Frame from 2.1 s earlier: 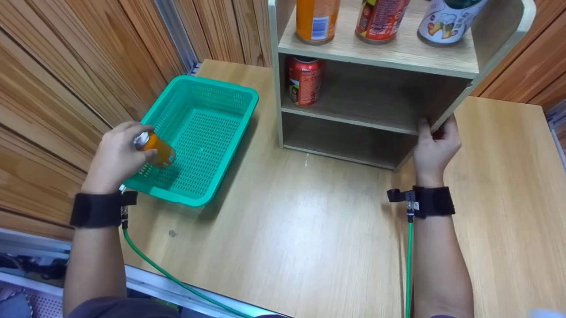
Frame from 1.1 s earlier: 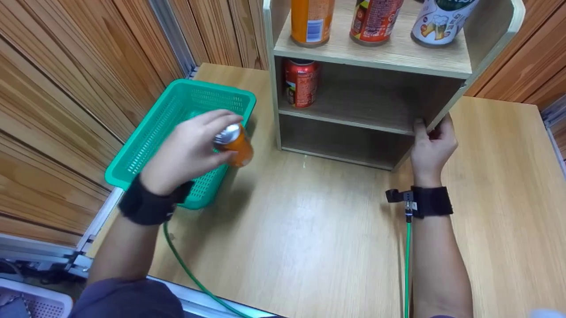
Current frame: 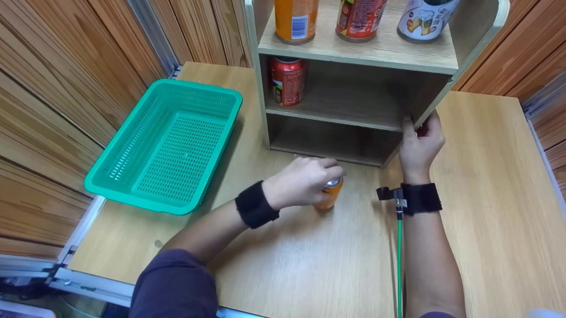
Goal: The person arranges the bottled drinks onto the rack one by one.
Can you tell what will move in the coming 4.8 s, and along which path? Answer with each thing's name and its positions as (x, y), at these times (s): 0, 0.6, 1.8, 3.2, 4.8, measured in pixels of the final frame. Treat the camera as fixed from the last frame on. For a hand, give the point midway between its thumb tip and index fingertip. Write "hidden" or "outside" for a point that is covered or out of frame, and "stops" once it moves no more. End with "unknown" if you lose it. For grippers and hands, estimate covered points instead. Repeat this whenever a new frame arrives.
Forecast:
left hand: (339, 187) (346, 194) (350, 164) (265, 71) (265, 72)
right hand: (418, 109) (418, 109) (417, 110) (425, 108) (333, 188)

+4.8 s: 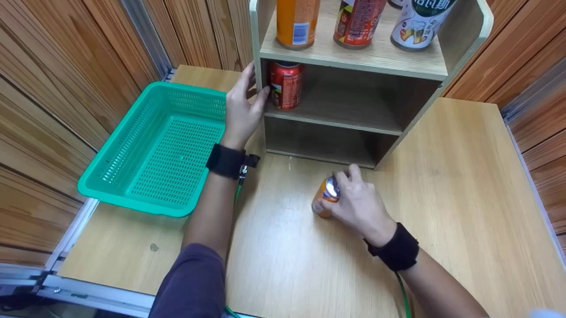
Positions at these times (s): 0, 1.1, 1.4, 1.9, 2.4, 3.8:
orange soda can: (328, 196) (377, 111) (377, 103) (376, 96) (378, 93) (380, 93)
right hand: (332, 188) (390, 101) (393, 90) (387, 79) (389, 77) (407, 102)

